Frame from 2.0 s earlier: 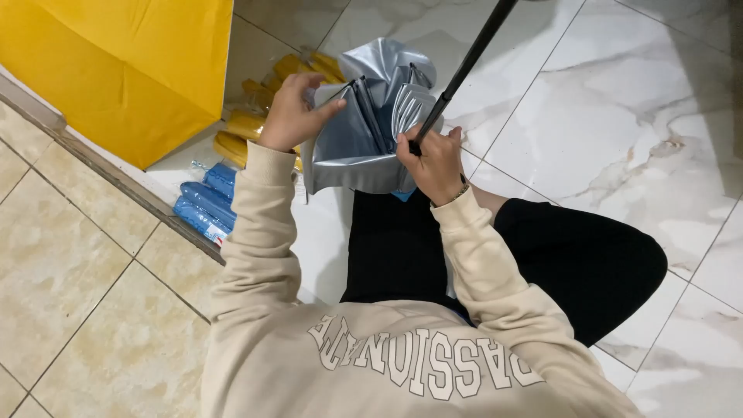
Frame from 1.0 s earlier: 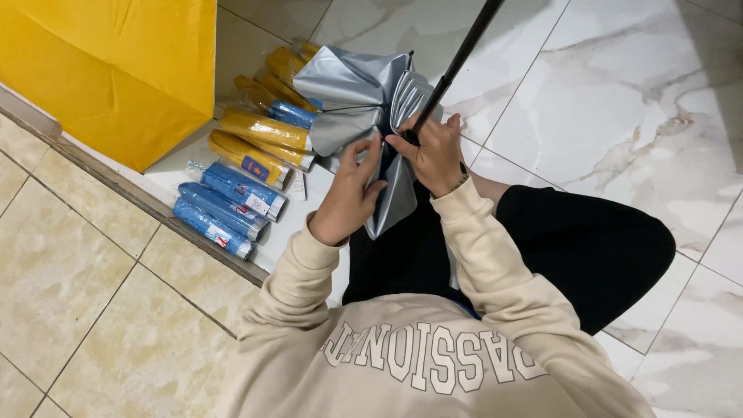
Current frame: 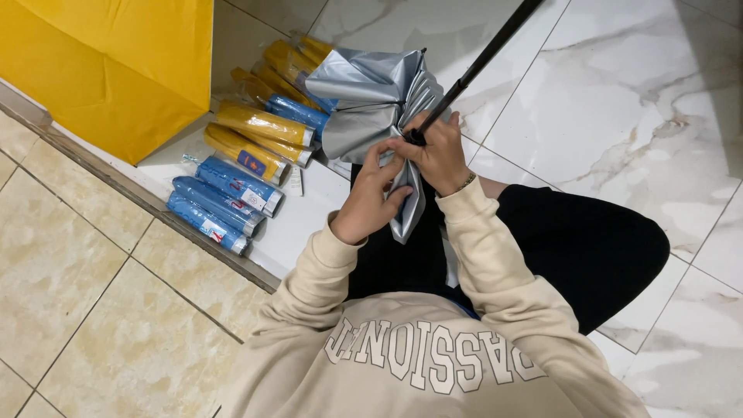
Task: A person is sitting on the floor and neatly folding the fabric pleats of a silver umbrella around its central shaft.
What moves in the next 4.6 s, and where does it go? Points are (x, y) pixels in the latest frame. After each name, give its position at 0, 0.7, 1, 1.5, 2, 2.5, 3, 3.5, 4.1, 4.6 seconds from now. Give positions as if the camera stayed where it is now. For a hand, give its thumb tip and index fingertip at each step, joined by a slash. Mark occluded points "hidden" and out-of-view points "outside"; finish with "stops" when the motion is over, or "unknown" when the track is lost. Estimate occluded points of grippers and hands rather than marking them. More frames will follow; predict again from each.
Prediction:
left hand: (408, 186)/(407, 145) (344, 216)/(358, 168) (356, 202)/(367, 194) (363, 209)/(360, 217) (371, 219)/(350, 224) (351, 207)/(344, 220) (346, 212)/(352, 214) (355, 232)/(364, 248) (385, 218)/(334, 181) (340, 223)/(341, 202)
right hand: (384, 140)/(405, 131) (384, 124)/(399, 129) (398, 119)/(408, 126) (394, 117)/(403, 126) (382, 119)/(397, 122) (385, 118)/(397, 121) (389, 114)/(401, 121) (387, 120)/(399, 124) (393, 122)/(403, 127) (384, 120)/(396, 125)

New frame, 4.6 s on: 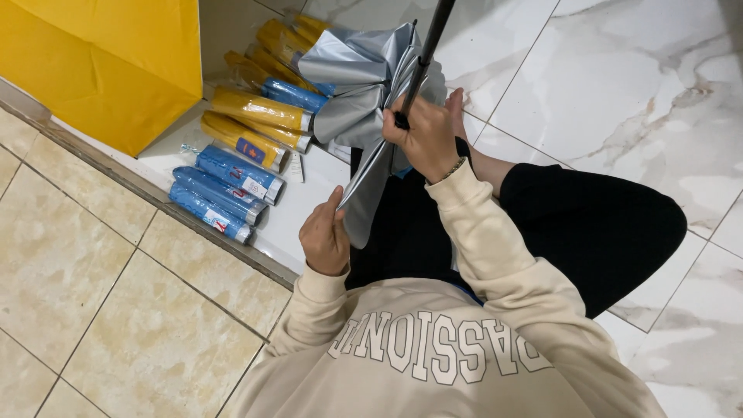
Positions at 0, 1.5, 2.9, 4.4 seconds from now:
left hand: (339, 213)/(339, 192) (403, 228)/(399, 230) (393, 146)/(385, 147) (390, 169)/(385, 162)
right hand: (378, 104)/(392, 109) (373, 107)/(388, 108) (394, 107)/(403, 112) (396, 100)/(406, 109)

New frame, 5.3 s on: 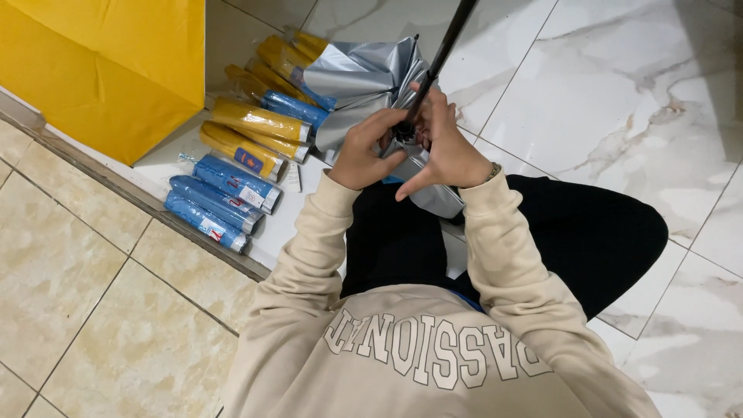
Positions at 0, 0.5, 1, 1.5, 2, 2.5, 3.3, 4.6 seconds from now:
silver folding umbrella: (389, 104) (395, 107) (392, 110) (377, 109) (363, 96) (356, 99) (362, 100) (379, 111)
left hand: (404, 144)/(410, 107) (417, 138)/(416, 130) (417, 143)/(405, 144) (426, 149)/(407, 145) (403, 119)/(396, 122) (389, 112)/(382, 115) (400, 115)/(393, 118) (408, 158)/(400, 162)
right hand: (387, 194)/(413, 84) (444, 148)/(428, 102) (440, 106)/(432, 102) (406, 98)/(402, 92) (385, 149)/(395, 120) (379, 164)/(392, 139) (383, 172)/(397, 127) (429, 111)/(414, 120)

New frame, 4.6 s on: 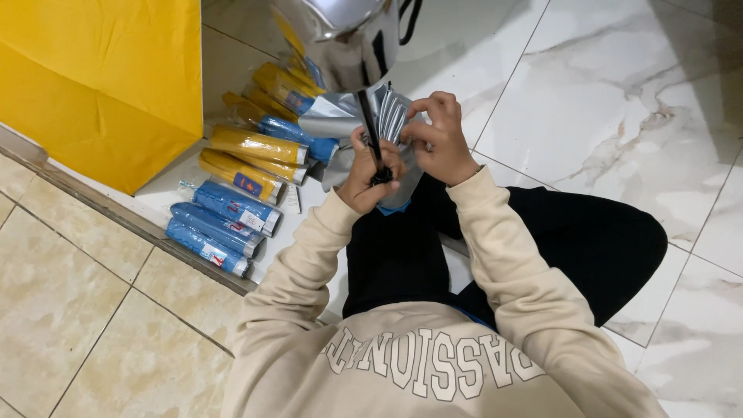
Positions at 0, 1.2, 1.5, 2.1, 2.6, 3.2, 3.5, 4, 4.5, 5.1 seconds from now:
left hand: (402, 179)/(394, 183) (406, 183)/(399, 185) (410, 182)/(403, 185) (410, 179)/(402, 182) (401, 173)/(394, 177) (406, 170)/(400, 174) (411, 167)/(405, 172) (392, 194)/(405, 164) (395, 207)/(415, 126) (415, 176)/(412, 124)
right hand: (420, 131)/(406, 141) (429, 139)/(436, 139) (435, 138)/(431, 126) (427, 125)/(427, 125) (376, 137)/(385, 118) (379, 196)/(413, 155) (366, 194)/(382, 165) (378, 187)/(406, 159) (380, 171)/(391, 149) (389, 157)/(397, 161)

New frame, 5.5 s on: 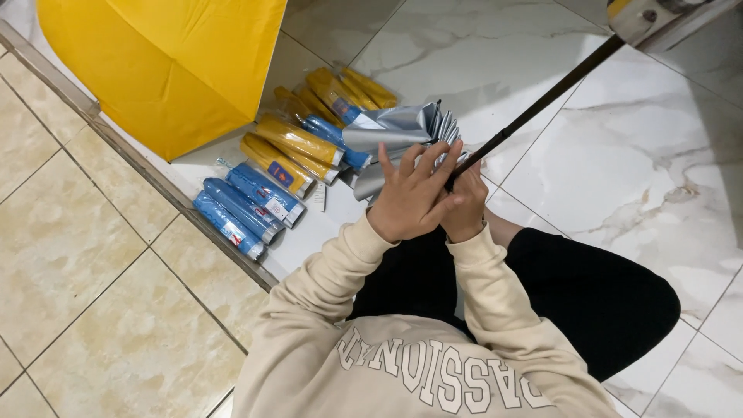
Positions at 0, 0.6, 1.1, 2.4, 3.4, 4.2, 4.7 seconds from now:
silver folding umbrella: (420, 146) (430, 148) (425, 143) (411, 156) (415, 164) (411, 165) (407, 168)
left hand: (463, 200)/(460, 145) (435, 194)/(434, 166) (419, 185)/(416, 161) (402, 186)/(399, 185) (374, 216)/(366, 219) (359, 222)/(354, 223) (375, 243)/(359, 239)
right hand: (435, 161)/(440, 170) (444, 157)/(445, 176) (451, 151)/(448, 168) (445, 160)/(443, 171) (449, 161)/(446, 171) (442, 163)/(442, 174) (442, 165)/(442, 175)

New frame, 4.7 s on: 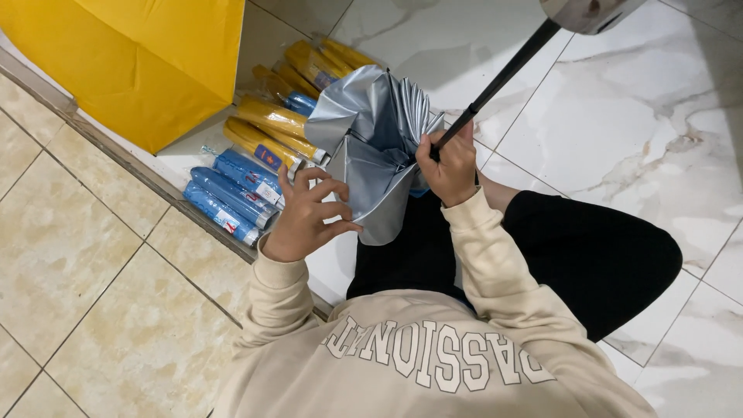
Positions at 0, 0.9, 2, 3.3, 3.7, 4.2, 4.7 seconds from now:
silver folding umbrella: (390, 143) (389, 144) (399, 138) (412, 134) (413, 130) (410, 132) (403, 137)
left hand: (364, 224)/(347, 220) (341, 218)/(331, 224) (393, 190)/(400, 147) (364, 209)/(388, 173) (374, 197)/(387, 192) (385, 204)/(378, 209) (372, 221)/(360, 226)
right hand: (427, 135)/(428, 147) (425, 135)/(426, 146) (402, 154)/(426, 142) (428, 130)/(434, 139) (428, 127)/(434, 134) (424, 127)/(431, 138) (416, 134)/(424, 139)

